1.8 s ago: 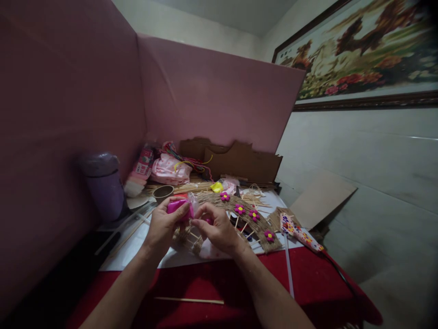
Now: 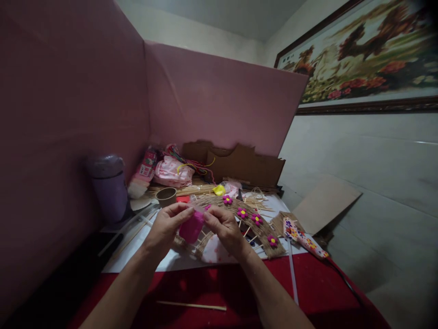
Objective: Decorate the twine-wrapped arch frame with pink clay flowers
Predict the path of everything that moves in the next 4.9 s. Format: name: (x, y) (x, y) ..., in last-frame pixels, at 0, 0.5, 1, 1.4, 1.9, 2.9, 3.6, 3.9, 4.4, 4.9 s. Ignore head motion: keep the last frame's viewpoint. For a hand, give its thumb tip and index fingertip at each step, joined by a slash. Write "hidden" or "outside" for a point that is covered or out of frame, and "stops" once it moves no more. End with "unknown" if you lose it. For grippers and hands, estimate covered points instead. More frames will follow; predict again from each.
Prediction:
magenta clay packet: (192, 225) (192, 228) (198, 230) (200, 231) (199, 232) (196, 230) (195, 232) (165, 214) (154, 221) (138, 233)
small magenta clay lump: hidden hidden hidden hidden hidden (216, 214) (211, 210) stops
left hand: (194, 209)/(195, 211) (198, 213)/(197, 214) (200, 217)/(198, 214) (201, 217)/(200, 215) (203, 219)/(200, 218) (199, 213)/(197, 214) (201, 214)/(198, 216) (164, 197)/(164, 198) (163, 199)/(163, 194) (180, 204)/(182, 200)
right hand: (205, 215)/(210, 227) (204, 218)/(210, 230) (203, 221)/(206, 222) (204, 218)/(205, 220) (203, 221)/(204, 222) (204, 214)/(208, 219) (203, 215)/(204, 218) (206, 209)/(205, 200) (205, 210)/(206, 206) (207, 210)/(204, 204)

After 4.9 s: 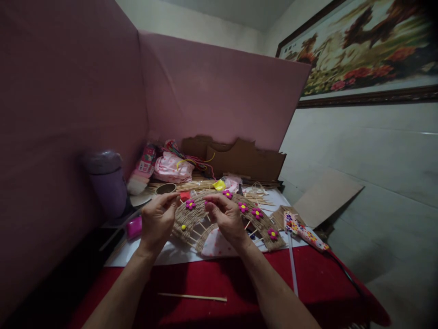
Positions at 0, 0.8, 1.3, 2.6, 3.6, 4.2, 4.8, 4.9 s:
small magenta clay lump: (209, 206) (196, 210) (198, 212) (191, 205) hidden hidden hidden hidden
magenta clay petal: hidden hidden hidden (202, 206) (198, 215) (192, 222) hidden hidden
left hand: (179, 199)/(181, 195) (200, 211)/(201, 206) (200, 211)/(197, 210) (187, 210)/(190, 210) (167, 198)/(166, 200) (171, 202)/(169, 204) stops
right hand: (206, 204)/(203, 199) (201, 212)/(200, 213) (203, 214)/(198, 215) (206, 204)/(199, 205) (195, 214)/(198, 209) (193, 220)/(193, 222) (195, 223)/(189, 222) (193, 225)/(189, 226)

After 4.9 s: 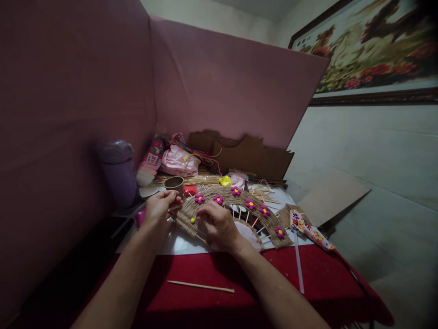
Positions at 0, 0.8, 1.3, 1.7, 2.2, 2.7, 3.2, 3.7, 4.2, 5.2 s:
left hand: (179, 192)/(178, 194) (180, 194)/(179, 194) (181, 194)/(178, 194) (181, 194)/(178, 195) (180, 195)/(178, 195) (180, 194)/(178, 195) (186, 187)/(182, 181) (209, 200)/(203, 212) (207, 204)/(204, 212) (196, 198)/(198, 197)
right hand: (201, 218)/(197, 219) (200, 222)/(194, 222) (205, 221)/(196, 220) (205, 222)/(198, 219) (203, 222)/(197, 216) (203, 225)/(199, 222) (219, 208)/(206, 198) (208, 210)/(204, 208) (209, 208)/(205, 208) (219, 199)/(211, 194)

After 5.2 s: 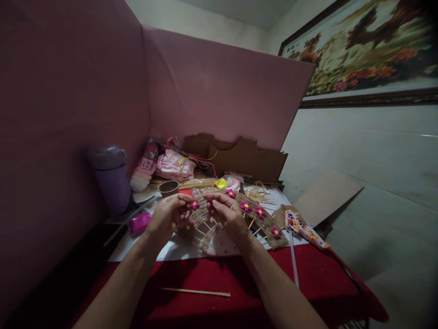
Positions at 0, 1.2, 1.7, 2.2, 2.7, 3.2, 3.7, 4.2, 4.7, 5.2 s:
magenta clay petal: (206, 198) (207, 205) (192, 226) hidden hidden hidden hidden (193, 230) stops
left hand: (189, 202)/(192, 201) (176, 195)/(173, 195) (182, 198)/(176, 203) stops
right hand: (212, 202)/(205, 197) (205, 203)/(208, 209) (193, 230)/(194, 228) (196, 233)/(191, 232) (197, 231)/(192, 233) (198, 227)/(196, 229) (194, 233)/(193, 232) (196, 230)/(194, 233) (198, 240)/(193, 234) (198, 240)/(190, 231)

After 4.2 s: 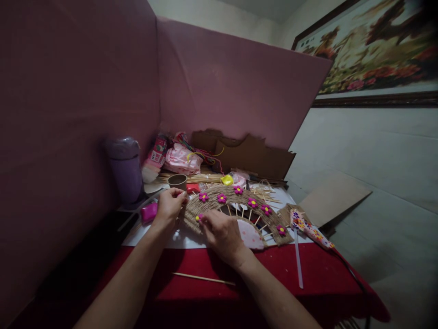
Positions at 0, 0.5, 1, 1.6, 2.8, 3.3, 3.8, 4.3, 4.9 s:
red paper sheet: hidden hidden (316, 125) (316, 125) (301, 131) (270, 153) (230, 172) (229, 176) (229, 176)
left hand: (190, 192)/(186, 195) (189, 192)/(187, 195) (190, 192)/(186, 195) (190, 191)/(186, 196) (184, 189)/(177, 194) (189, 188)/(182, 195) (188, 189)/(183, 195) (181, 184)/(177, 182) (186, 181)/(182, 181)
right hand: (204, 221)/(202, 224) (206, 231)/(201, 225) (206, 231)/(199, 223) (250, 184)/(248, 180) (297, 144)/(293, 150) (268, 175)/(265, 176) (244, 170)/(240, 181) (289, 157)/(283, 165) (280, 165)/(278, 173)

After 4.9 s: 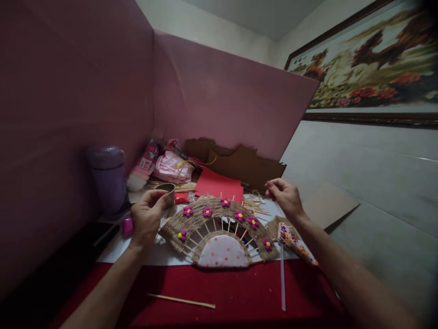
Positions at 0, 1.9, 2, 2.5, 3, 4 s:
right hand: (266, 180)/(266, 187) (190, 254)/(183, 239) (191, 249)/(185, 236) (191, 216)/(189, 210) (194, 220)/(189, 217) (196, 222)/(191, 221)

